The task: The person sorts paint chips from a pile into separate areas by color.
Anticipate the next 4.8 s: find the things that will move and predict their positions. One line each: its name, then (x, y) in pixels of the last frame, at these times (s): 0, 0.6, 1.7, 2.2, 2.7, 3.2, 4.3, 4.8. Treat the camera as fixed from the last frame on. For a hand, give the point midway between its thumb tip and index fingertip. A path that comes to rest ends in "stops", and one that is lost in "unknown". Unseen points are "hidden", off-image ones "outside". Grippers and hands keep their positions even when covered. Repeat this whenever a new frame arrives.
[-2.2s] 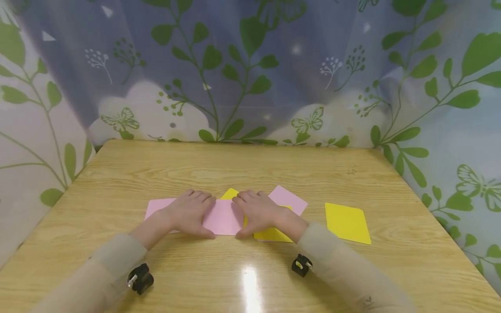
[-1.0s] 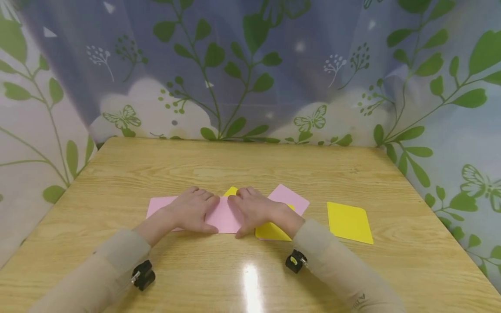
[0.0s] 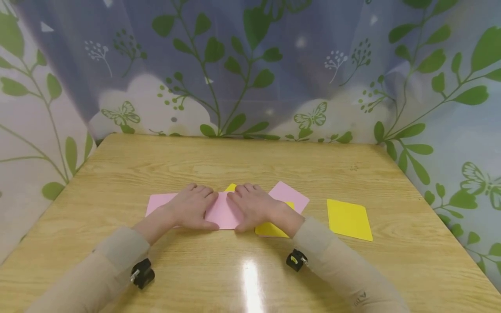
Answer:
pink paint chip: (223, 210) (221, 207) (192, 207) (178, 201) (170, 204) (167, 210) stops
left hand: (220, 207) (219, 205) (190, 205) (177, 201) (170, 204) (167, 208) stops
right hand: (233, 209) (232, 207) (207, 204) (196, 203) (189, 204) (187, 207) stops

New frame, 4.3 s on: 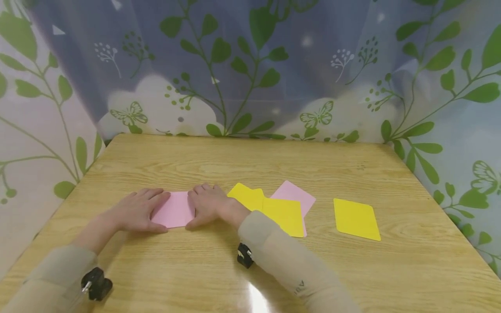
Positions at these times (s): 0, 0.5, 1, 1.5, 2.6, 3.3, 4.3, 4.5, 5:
left hand: (174, 207) (173, 206) (187, 197) (211, 195) (246, 204) stops
right hand: (191, 207) (192, 206) (209, 192) (231, 187) (273, 198) (255, 204) stops

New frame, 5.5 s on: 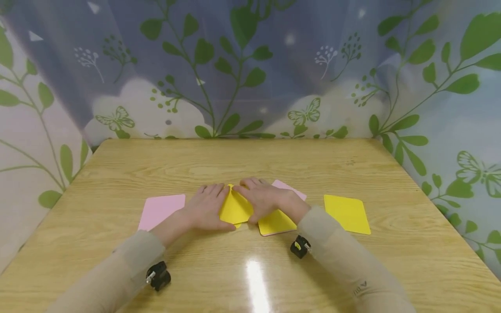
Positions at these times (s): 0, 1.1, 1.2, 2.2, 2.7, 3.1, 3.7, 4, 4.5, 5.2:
yellow paint chip: (236, 205) (250, 195) (251, 195) (254, 195) (287, 198) (314, 200) (344, 207) (349, 212) (349, 213) (346, 215)
yellow paint chip: (276, 217) (288, 220) stops
left hand: (234, 203) (243, 196) (245, 195) (248, 196) (276, 196) (300, 198) (328, 206) (334, 209) (334, 210) (332, 206)
right hand: (241, 202) (257, 195) (258, 194) (262, 194) (297, 197) (322, 200) (350, 207) (355, 211) (354, 212) (351, 205)

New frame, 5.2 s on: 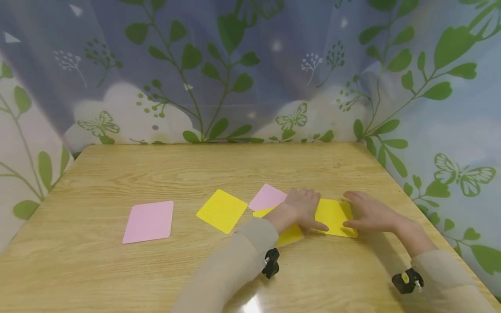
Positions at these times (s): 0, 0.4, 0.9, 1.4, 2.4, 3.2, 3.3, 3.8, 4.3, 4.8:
yellow paint chip: (278, 226) (278, 226) (278, 226) (278, 226) (277, 223) (276, 223) (276, 223) (276, 222) (276, 221) (277, 215)
left hand: (320, 208) (295, 195) (267, 197) (259, 215) (264, 225) (266, 221) (266, 221) (266, 221) (266, 221) (269, 215)
right hand: (339, 207) (323, 201) (301, 199) (286, 212) (282, 216) (281, 218) (281, 218) (280, 216) (279, 218) (279, 212)

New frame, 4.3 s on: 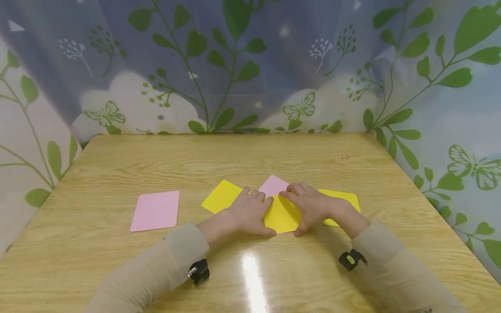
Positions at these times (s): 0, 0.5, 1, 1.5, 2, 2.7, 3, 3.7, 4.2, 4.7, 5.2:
yellow paint chip: (282, 213) (283, 207) (291, 206) (312, 205) (333, 209) (344, 208) (346, 209) (342, 210) stops
left hand: (272, 213) (274, 207) (281, 206) (300, 205) (320, 208) (332, 207) (334, 207) (329, 206) (328, 206) (327, 206) (319, 199)
right hand: (285, 211) (285, 205) (294, 204) (314, 204) (336, 208) (347, 206) (348, 207) (348, 209) (347, 208) (346, 208) (342, 201)

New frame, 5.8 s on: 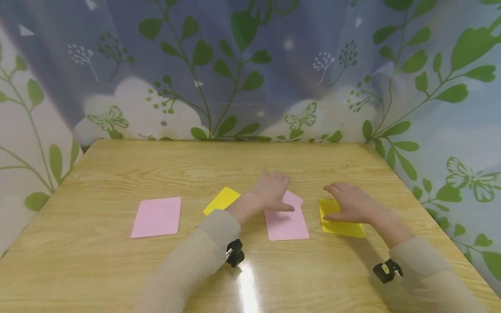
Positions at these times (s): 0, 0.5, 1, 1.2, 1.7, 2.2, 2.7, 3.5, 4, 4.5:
left hand: (290, 193) (275, 210) (274, 219) stops
right hand: (321, 200) (301, 209) (295, 216) stops

